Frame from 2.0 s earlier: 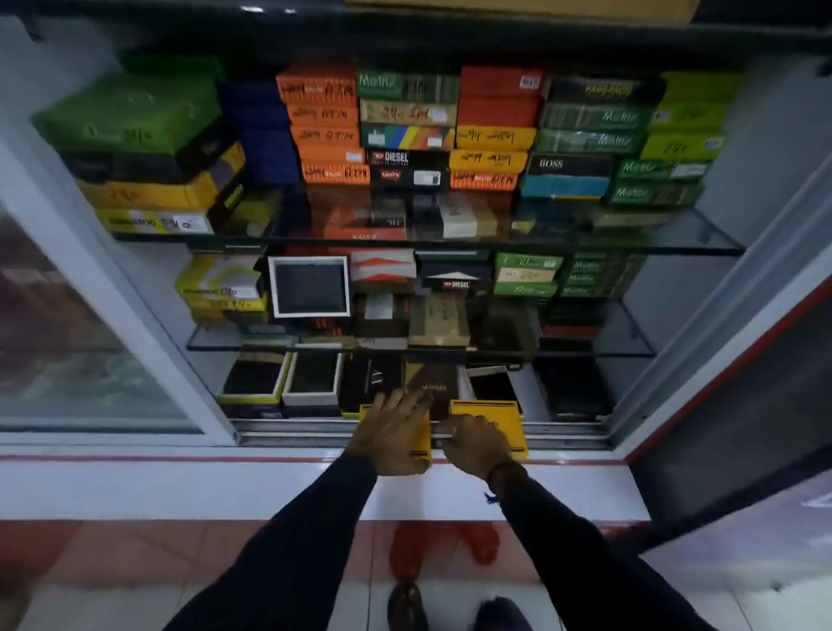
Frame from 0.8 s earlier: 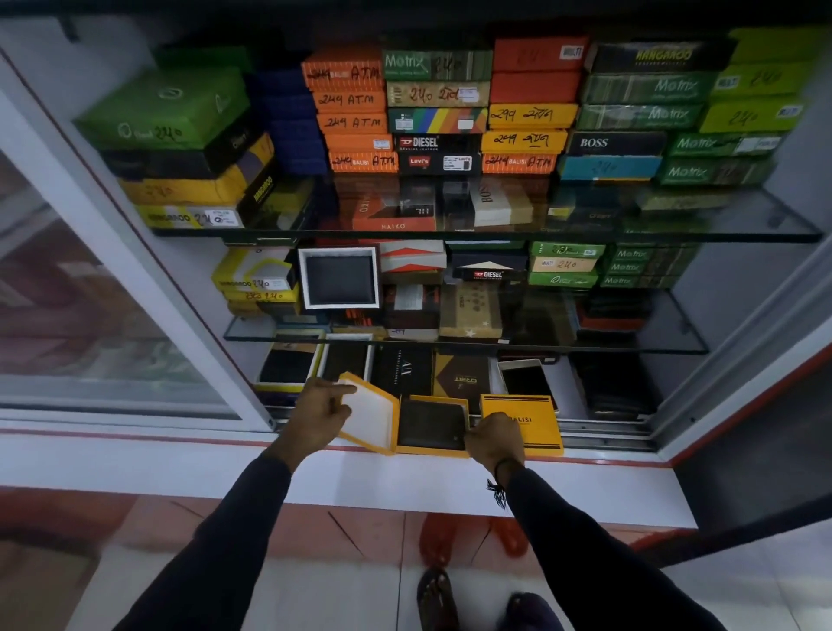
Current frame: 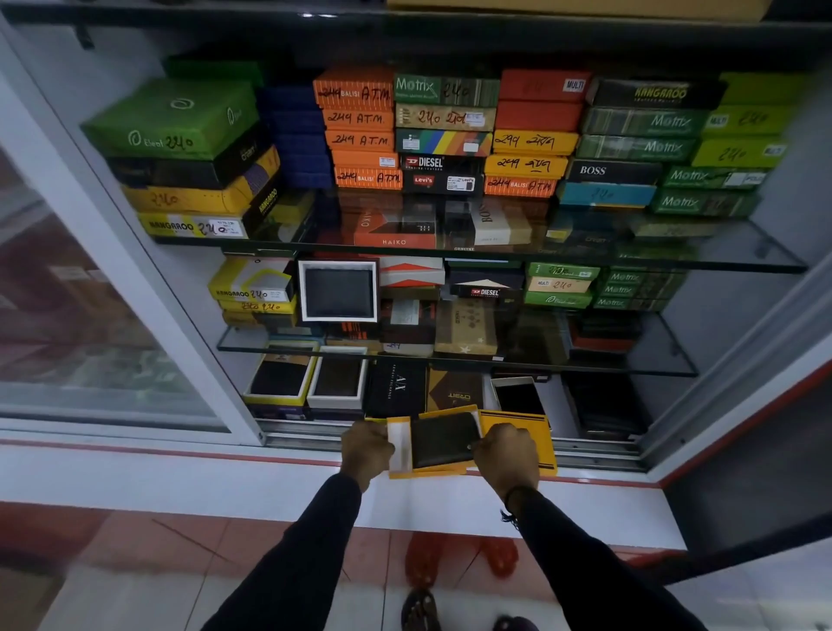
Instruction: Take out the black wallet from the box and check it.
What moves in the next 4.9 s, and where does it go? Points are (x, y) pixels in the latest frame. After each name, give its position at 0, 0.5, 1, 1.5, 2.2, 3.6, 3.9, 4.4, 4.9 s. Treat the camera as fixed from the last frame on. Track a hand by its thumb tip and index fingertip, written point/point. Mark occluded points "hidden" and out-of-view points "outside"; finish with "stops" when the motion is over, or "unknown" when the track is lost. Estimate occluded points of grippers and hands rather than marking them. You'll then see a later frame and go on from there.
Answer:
yellow wallet box: (442, 440) (432, 447) (441, 461) (441, 457) (441, 457) (441, 457) (441, 457) (441, 457) (432, 446)
black wallet: (445, 438) (429, 445) (431, 443) (457, 398) (439, 398) (444, 425) (441, 418) (440, 442) (431, 445)
left hand: (394, 451)/(394, 445) (414, 487)/(412, 421) (414, 483)/(420, 420) (431, 415)/(439, 411) (429, 418)/(416, 409) (420, 448)/(416, 402) (405, 439)/(415, 417) (409, 445)/(408, 440) (395, 446)/(395, 449)
right hand: (478, 441)/(486, 454) (447, 443)/(456, 431) (436, 424)/(454, 415) (458, 408)/(445, 405) (455, 417)/(473, 396) (470, 426)/(468, 411) (478, 440)/(468, 428) (466, 433)/(470, 428) (445, 433)/(459, 432)

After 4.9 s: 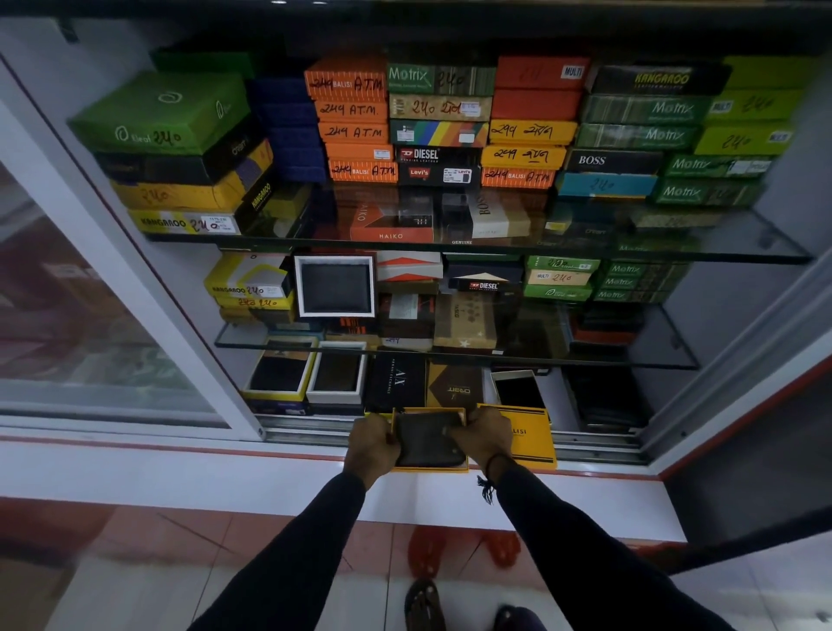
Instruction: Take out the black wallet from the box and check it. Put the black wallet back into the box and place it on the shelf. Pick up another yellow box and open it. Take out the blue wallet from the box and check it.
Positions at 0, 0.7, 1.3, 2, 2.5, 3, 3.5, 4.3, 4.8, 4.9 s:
yellow wallet box: (430, 441) (467, 294) (462, 286) stops
black wallet: (430, 440) (466, 295) (462, 287) stops
yellow wallet box: (523, 437) (523, 437) (523, 437) (533, 422) (533, 433) (473, 433) (451, 437) (450, 448) stops
blue wallet: hidden hidden hidden hidden (510, 432) (468, 430) (448, 435) (453, 410) (465, 402) (463, 398)
left hand: (395, 440)/(395, 444) (421, 294)/(426, 292) (429, 312)/(429, 299) (550, 471)/(554, 397) (469, 434)/(472, 389) (410, 435)/(407, 405) (435, 472)/(429, 420) (430, 445)/(424, 395) (438, 419)/(449, 403) (431, 411)/(451, 404)
right hand: (444, 427)/(458, 426) (486, 296)/(503, 287) (544, 305)/(536, 304) (564, 455)/(549, 459) (545, 453)/(552, 464) (505, 448)/(505, 456) (476, 443)/(482, 442) (475, 404)/(480, 397) (469, 405)/(453, 399) (458, 409)/(445, 399)

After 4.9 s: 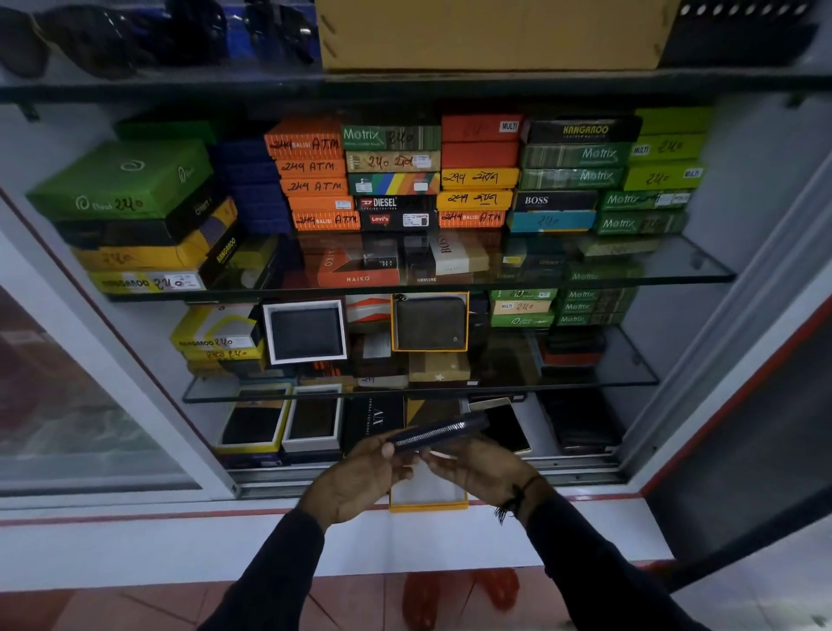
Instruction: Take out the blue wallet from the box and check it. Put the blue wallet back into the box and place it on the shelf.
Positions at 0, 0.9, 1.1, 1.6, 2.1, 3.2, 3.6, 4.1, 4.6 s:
yellow wallet box: (428, 488) (428, 488) (428, 488) (428, 488) (428, 488) (428, 488) (422, 475) (444, 460) (546, 330)
blue wallet: (438, 433) (417, 433) (410, 439) (419, 445) (437, 471) (429, 463) (426, 476) (446, 458) (529, 333)
left hand: (406, 450)/(427, 440) (411, 462)/(401, 430) (408, 468)/(396, 437) (389, 463)/(393, 437) (402, 482)/(421, 446) (406, 465)/(403, 453) (407, 472)/(397, 466) (422, 457)/(418, 461) (498, 334)/(490, 333)
right hand: (434, 445)/(421, 436) (423, 454)/(419, 461) (413, 462)/(417, 463) (468, 434)/(470, 429) (445, 439)/(441, 445) (457, 457)/(460, 455) (449, 475)/(459, 475) (462, 463)/(480, 469) (548, 339)/(566, 340)

